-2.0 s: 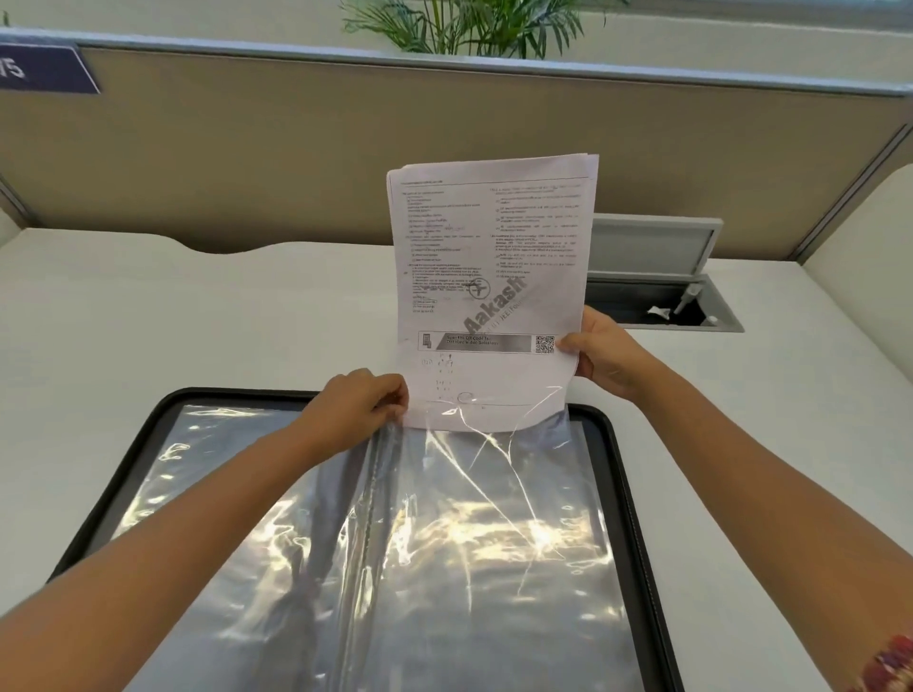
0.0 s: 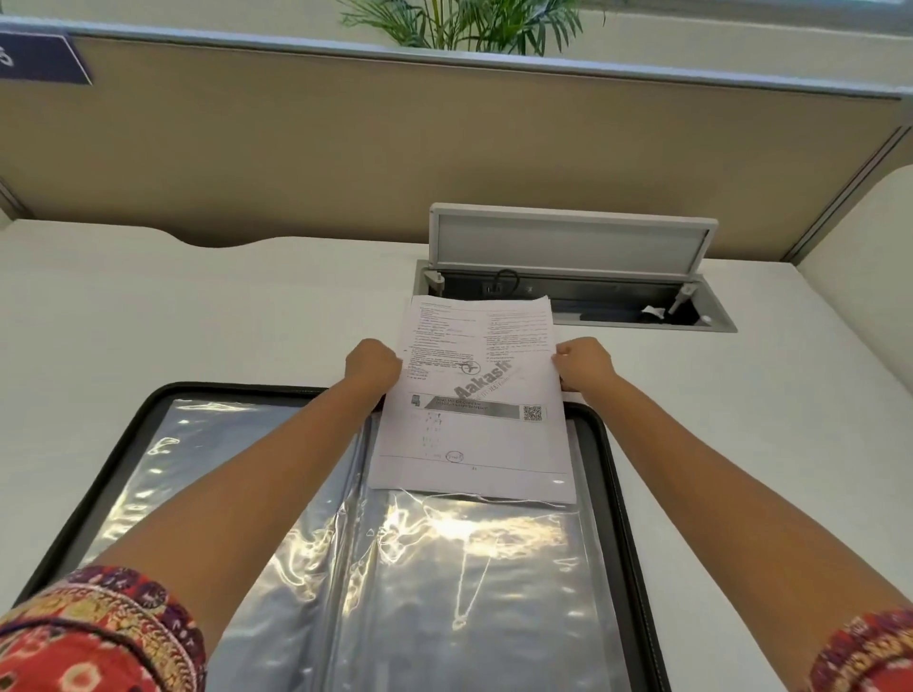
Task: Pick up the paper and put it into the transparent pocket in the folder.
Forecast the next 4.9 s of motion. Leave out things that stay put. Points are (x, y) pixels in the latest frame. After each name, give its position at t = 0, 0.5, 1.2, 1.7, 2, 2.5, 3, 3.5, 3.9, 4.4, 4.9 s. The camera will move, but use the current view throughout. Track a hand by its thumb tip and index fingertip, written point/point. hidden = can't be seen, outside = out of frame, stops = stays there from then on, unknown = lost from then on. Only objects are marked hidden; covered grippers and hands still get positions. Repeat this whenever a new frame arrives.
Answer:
printed white paper: (478, 395) (472, 405) (471, 443) (473, 444) (474, 445) (473, 487) (473, 551) (472, 534) (473, 554) (473, 589) (487, 578)
left hand: (386, 359)/(389, 373) (374, 375)/(384, 388) (367, 433)/(368, 396) (366, 435)/(372, 399) (362, 435)/(370, 400) (356, 434)/(354, 390) (350, 439)/(353, 390) (353, 416)/(351, 373) (351, 417)/(349, 375) (351, 419)/(351, 377) (354, 410)/(351, 372)
right hand: (564, 362)/(555, 371) (554, 366)/(545, 364) (551, 404)/(542, 401) (504, 325)/(509, 311) (494, 325)/(505, 330) (498, 345)/(482, 357) (504, 394)/(494, 401) (491, 362)/(473, 379) (473, 384)/(452, 395) (452, 416)/(459, 414) (501, 391)/(490, 374)

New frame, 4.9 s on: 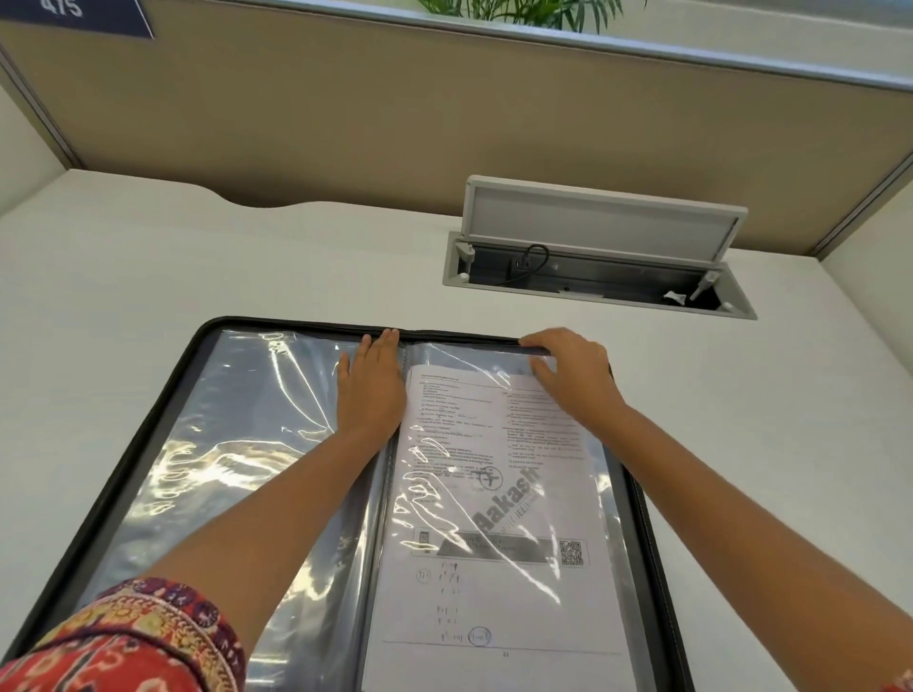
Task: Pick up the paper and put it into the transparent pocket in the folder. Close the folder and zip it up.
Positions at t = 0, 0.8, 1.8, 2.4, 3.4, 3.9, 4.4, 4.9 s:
maroon and black zip folder: (379, 511) (379, 511) (383, 544) (510, 587) (526, 477) (528, 488) stops
left hand: (391, 364)/(389, 328) (246, 419)/(225, 403) (166, 286)/(160, 277) (436, 327)/(444, 319) (429, 509)/(425, 439) (361, 621)/(360, 591) (352, 682)/(330, 661) (346, 669)/(339, 644)
right hand: (531, 354)/(521, 338) (548, 488)/(559, 441) (556, 491)/(575, 446) (731, 469)/(628, 443) (629, 482)/(633, 459) (441, 679)/(447, 672) outside/(368, 668) (348, 674)/(358, 670)

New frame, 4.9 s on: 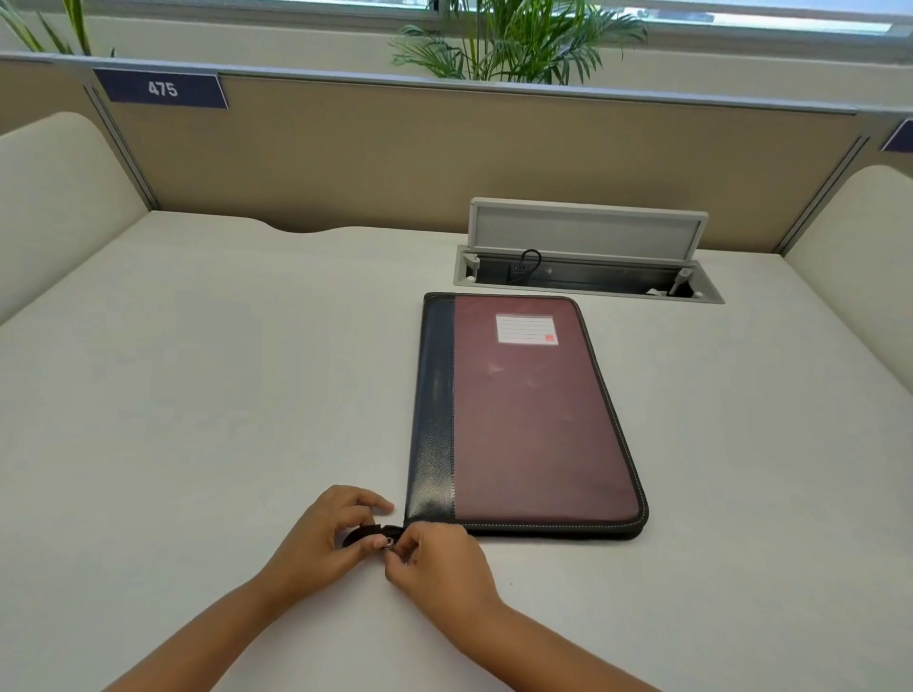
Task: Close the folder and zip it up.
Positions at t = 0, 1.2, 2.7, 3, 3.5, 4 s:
maroon and black zip folder: (518, 411) (517, 408) (516, 426) stops
left hand: (389, 534)/(380, 536) (382, 522)/(391, 517) (432, 453)/(416, 415) (432, 455)/(418, 416) (435, 452)/(419, 417) (442, 445)/(422, 416)
right hand: (389, 547)/(395, 553) (567, 545)/(586, 570) (640, 553)/(648, 555) (635, 516)/(638, 516) (613, 421)/(613, 422) (604, 365)/(604, 367)

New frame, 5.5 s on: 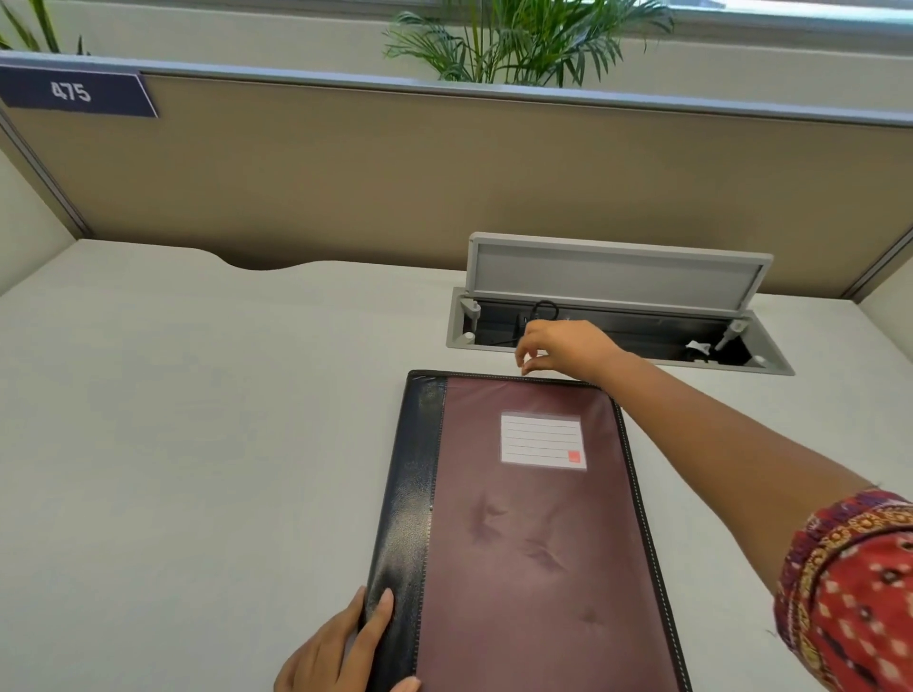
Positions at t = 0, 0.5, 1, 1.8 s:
maroon and black zip folder: (522, 549) (527, 548) (522, 546) (523, 574)
right hand: (520, 369)/(520, 365) (435, 361)/(433, 359) (454, 398)/(445, 354) (588, 626)/(640, 560)

